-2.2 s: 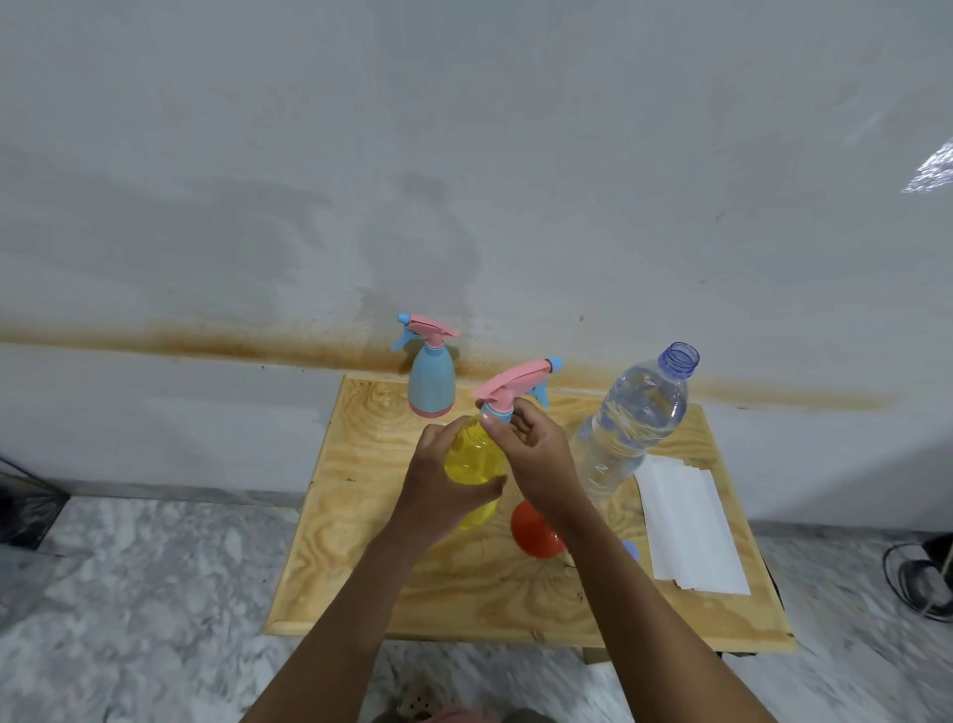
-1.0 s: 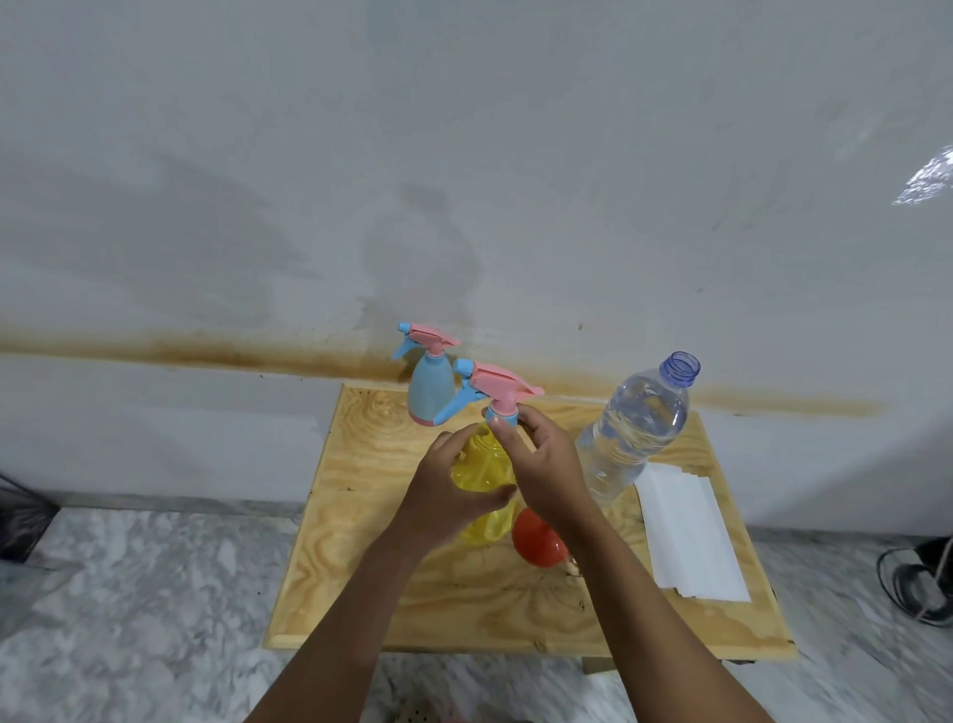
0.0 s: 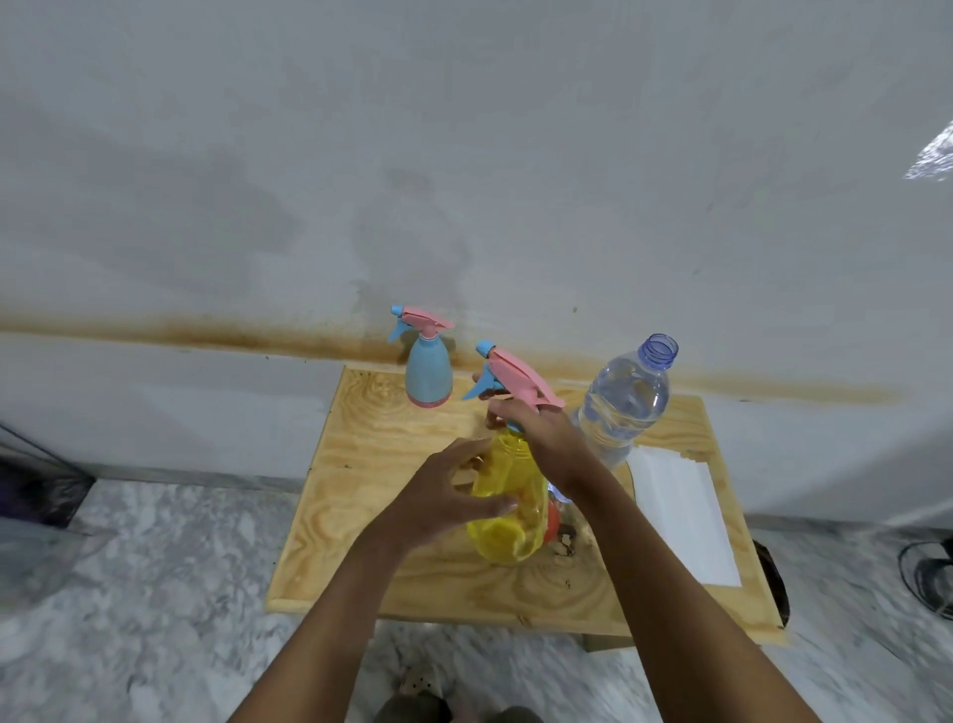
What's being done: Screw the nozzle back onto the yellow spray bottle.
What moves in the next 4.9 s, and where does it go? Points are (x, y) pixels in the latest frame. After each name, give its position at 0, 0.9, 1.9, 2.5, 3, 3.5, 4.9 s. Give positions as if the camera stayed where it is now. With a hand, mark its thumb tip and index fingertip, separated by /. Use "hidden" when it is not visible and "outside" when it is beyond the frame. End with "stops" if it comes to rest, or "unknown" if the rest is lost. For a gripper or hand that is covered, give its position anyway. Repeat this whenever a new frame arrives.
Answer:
yellow spray bottle: (508, 499) (544, 586) (540, 612) (506, 538) (469, 425) (477, 369) (488, 374)
pink and blue spray nozzle: (515, 377) (520, 456) (524, 470) (510, 419) (479, 345) (488, 321) (489, 320)
left hand: (517, 505)/(508, 452) (451, 501)/(423, 456) (443, 515)/(419, 472) (477, 554)/(491, 485) (492, 450)/(465, 405) (497, 379)/(474, 359) (657, 424)/(611, 349)
right hand: (497, 406)/(482, 407) (510, 462)/(504, 494) (512, 467)/(512, 463) (499, 445)/(497, 419) (470, 375)/(484, 373) (481, 345)/(495, 332) (624, 525)/(631, 510)

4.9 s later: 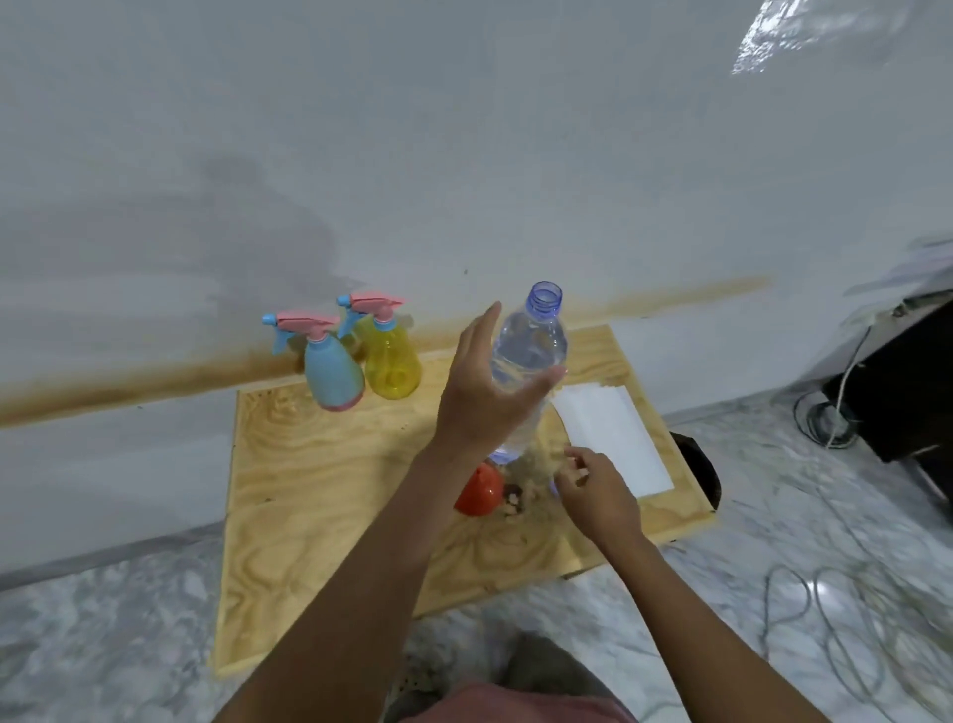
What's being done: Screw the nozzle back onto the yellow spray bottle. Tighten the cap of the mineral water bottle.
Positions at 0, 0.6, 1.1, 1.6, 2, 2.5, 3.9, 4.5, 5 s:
blue bottle cap: (555, 486) (568, 459) (577, 296) (547, 290) (552, 290) (549, 295) (543, 298) (529, 298) (552, 280)
red funnel: (479, 490) (479, 490) (479, 490) (479, 490) (479, 490) (479, 490) (479, 490) (481, 482) (453, 442)
left hand: (558, 371)/(500, 306) (570, 350)/(522, 305) (559, 351)/(515, 308) (559, 351)/(515, 306) (561, 352)/(519, 304) (560, 353)/(525, 310) (518, 409)/(464, 357) (481, 474)/(474, 464) (450, 431)/(442, 421)
right hand: (559, 470)/(563, 453) (554, 460)/(556, 456) (566, 307)/(556, 278) (532, 301)/(530, 280) (531, 299)/(544, 283) (528, 310)/(543, 289) (547, 383)/(544, 329) (506, 405)/(526, 348) (509, 373)/(537, 326)

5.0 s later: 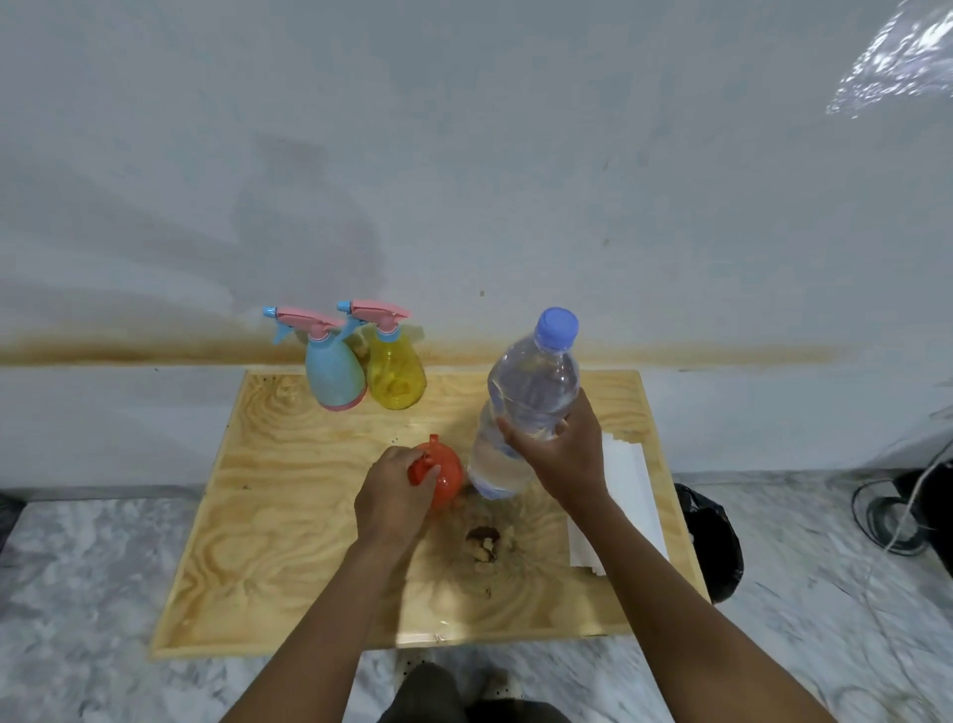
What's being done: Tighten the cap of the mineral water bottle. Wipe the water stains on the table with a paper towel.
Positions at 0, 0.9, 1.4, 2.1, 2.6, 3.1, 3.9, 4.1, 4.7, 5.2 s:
clear plastic water bottle: (526, 407) (560, 310) (551, 311) stops
blue bottle cap: (557, 328) (588, 232) (575, 234) stops
red funnel: (438, 471) (468, 383) (469, 386) (462, 390) stops
white paper towel: hidden hidden hidden hidden (611, 481) (606, 489) (646, 456) (638, 443) (691, 398) (653, 419)
left hand: (432, 462)/(428, 448) (468, 371)/(453, 382) (472, 374)/(454, 382) (537, 505)/(519, 474) (536, 503)/(516, 469) (538, 504)/(517, 473) (535, 506)/(517, 472) (537, 505)/(518, 471) (532, 524)/(521, 472) (567, 518)/(547, 472)
right hand: (496, 419)/(539, 372) (531, 326)/(571, 296) (522, 327)/(566, 291) (597, 486)/(599, 485) (601, 488)/(605, 490) (633, 479)/(626, 484) (661, 440)/(653, 450) (675, 424)/(661, 428) (737, 380)/(742, 378) (672, 423)/(694, 405)

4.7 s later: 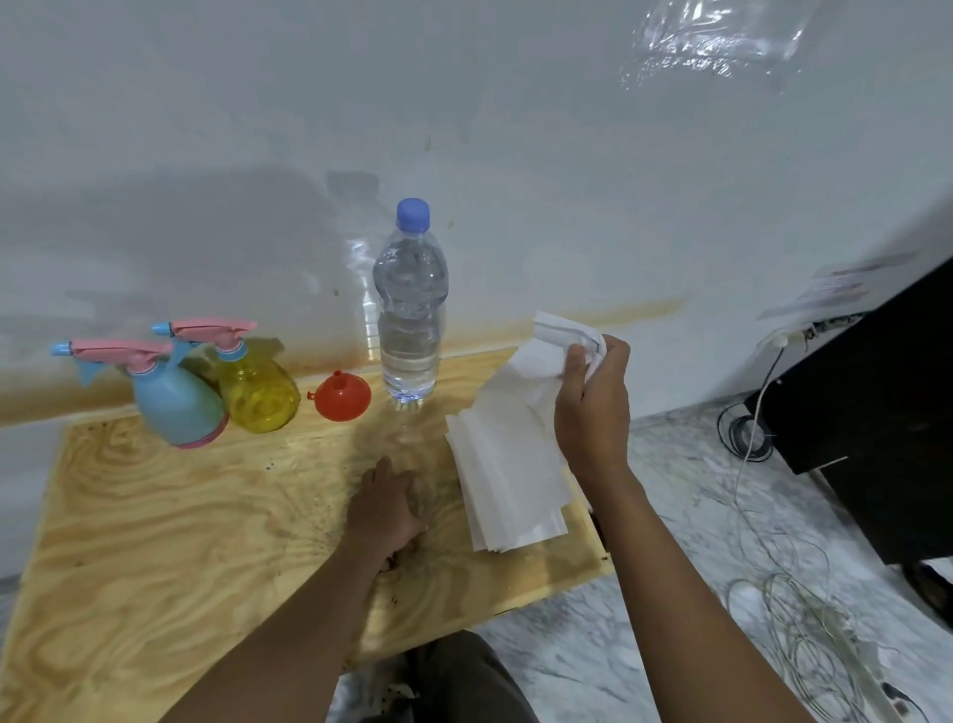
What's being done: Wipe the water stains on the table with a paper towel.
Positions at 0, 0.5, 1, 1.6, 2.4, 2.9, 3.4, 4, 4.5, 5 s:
white paper towel: (545, 368) (519, 393) (498, 410) (368, 467) (338, 458) (299, 462) (316, 472) (352, 470) (285, 500) (299, 517)
left hand: (431, 520)/(415, 469) (463, 505)/(440, 463) (442, 497)/(436, 464) (308, 570)/(232, 524) (306, 572)/(234, 522) (306, 570)/(231, 521) (304, 570)/(229, 520) (307, 572)/(231, 520) (307, 571)/(234, 522) (307, 572)/(238, 525)
right hand: (580, 344)/(586, 341) (536, 394)/(553, 373) (519, 409)/(522, 390) (381, 452)/(369, 440) (304, 489)/(292, 471) (280, 504)/(257, 486) (318, 523)/(296, 506) (344, 524)/(331, 508) (293, 532)/(276, 510) (327, 543)/(294, 536)

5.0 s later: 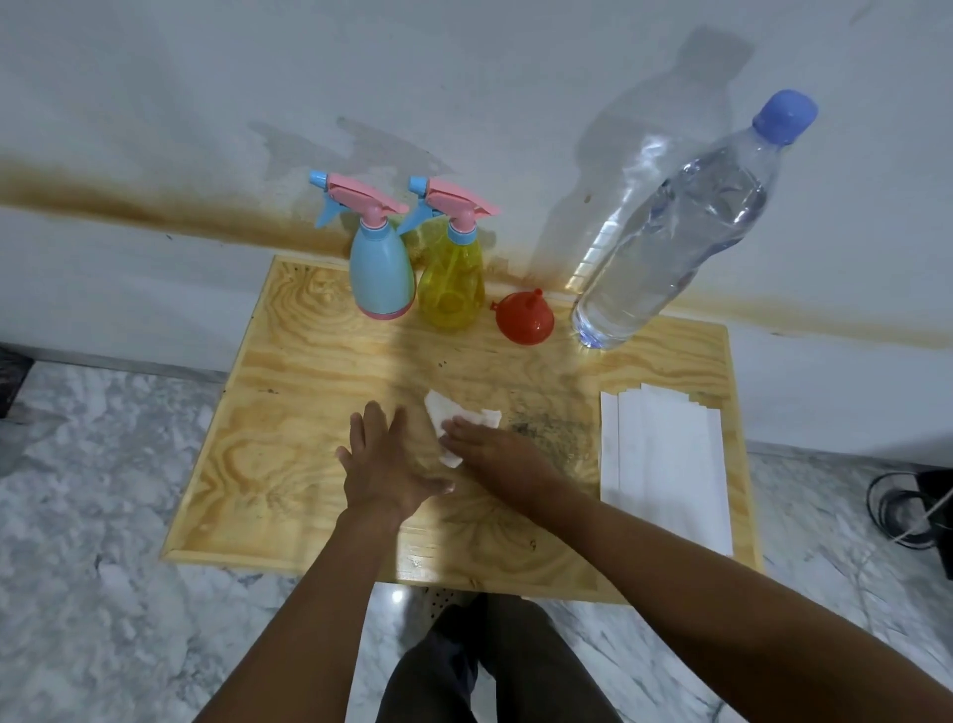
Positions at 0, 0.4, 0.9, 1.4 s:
white paper towel: (457, 423) (509, 434) (481, 462) (655, 484)
left hand: (457, 480)/(402, 409) (455, 482)/(398, 406) (456, 483)/(399, 406) (579, 475)/(557, 432)
right hand: (477, 460)/(448, 439) (510, 465)/(493, 423) (500, 495)/(478, 472) (692, 486)/(675, 466)

